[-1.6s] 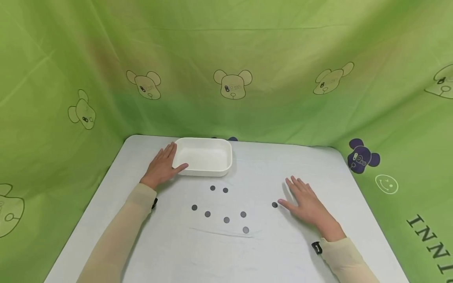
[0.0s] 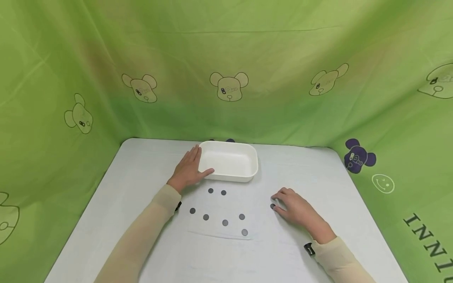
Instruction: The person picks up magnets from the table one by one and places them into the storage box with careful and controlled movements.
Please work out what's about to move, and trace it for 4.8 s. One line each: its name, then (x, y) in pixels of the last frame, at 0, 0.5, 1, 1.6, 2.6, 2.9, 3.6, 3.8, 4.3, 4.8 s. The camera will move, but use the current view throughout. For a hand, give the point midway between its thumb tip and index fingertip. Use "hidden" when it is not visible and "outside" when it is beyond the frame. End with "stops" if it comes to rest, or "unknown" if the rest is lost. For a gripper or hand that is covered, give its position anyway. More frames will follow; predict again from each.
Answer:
dark round magnet: (273, 206) (272, 206) (273, 207) (265, 198) (246, 167) (242, 164) (235, 161) (233, 161) (231, 162) (231, 164)
right hand: (285, 203) (285, 207) (285, 207) (279, 198) (259, 168) (255, 164) (248, 160) (247, 160) (244, 162) (244, 163)

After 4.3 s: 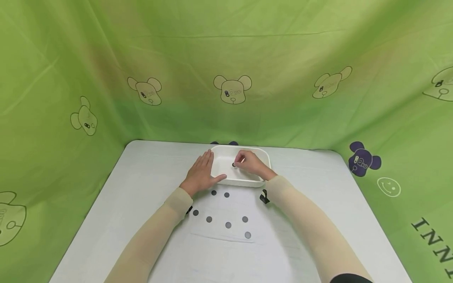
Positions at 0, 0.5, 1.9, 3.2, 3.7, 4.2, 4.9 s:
right hand: (248, 164) (247, 165) (247, 163) (259, 180) (258, 201) (257, 216) (258, 219)

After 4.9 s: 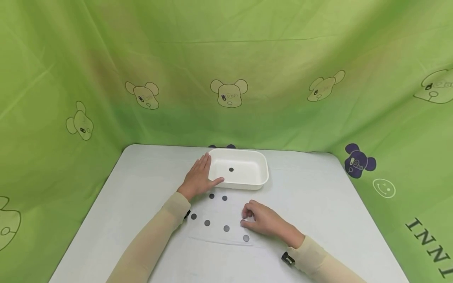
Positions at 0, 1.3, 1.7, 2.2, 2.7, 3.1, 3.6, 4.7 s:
dark round magnet: (243, 222) (242, 224) (241, 224) (239, 221) (239, 215) (238, 208) (238, 194) (239, 170)
right hand: (255, 221) (253, 224) (252, 223) (252, 221) (252, 215) (251, 209) (249, 194) (252, 171)

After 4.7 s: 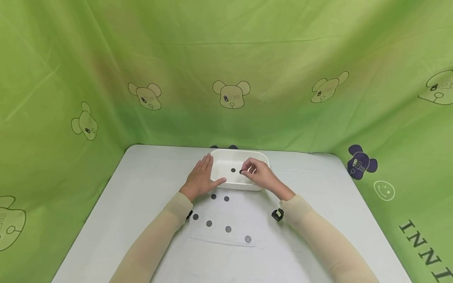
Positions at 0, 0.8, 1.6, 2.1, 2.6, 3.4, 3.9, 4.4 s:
right hand: (254, 172) (253, 167) (253, 167) (252, 169) (252, 169) (252, 168) (255, 171) (258, 187)

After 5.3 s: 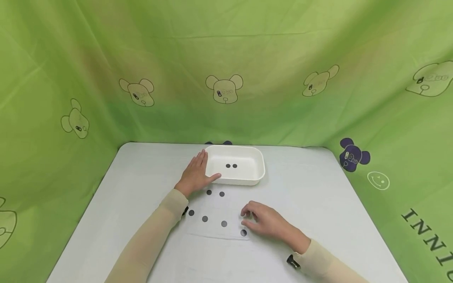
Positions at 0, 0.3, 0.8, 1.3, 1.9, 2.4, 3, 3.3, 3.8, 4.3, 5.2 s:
dark round magnet: (243, 233) (243, 233) (243, 233) (243, 233) (243, 233) (242, 233) (241, 236) (240, 234) (240, 218) (241, 199) (242, 178)
right hand: (255, 219) (254, 226) (255, 230) (256, 233) (255, 233) (255, 234) (254, 234) (253, 233) (253, 217) (254, 198) (255, 177)

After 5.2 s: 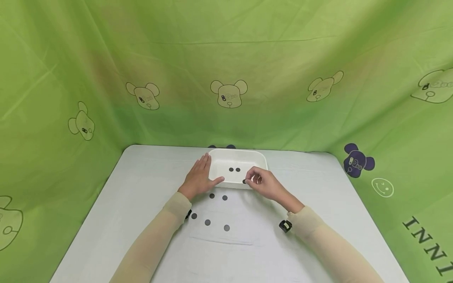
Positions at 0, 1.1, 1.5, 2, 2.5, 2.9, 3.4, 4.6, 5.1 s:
dark round magnet: (245, 182) (242, 171) stops
right hand: (259, 181) (256, 171) (255, 171) (254, 172) (254, 173) (254, 172) (254, 172) (253, 166) (256, 173)

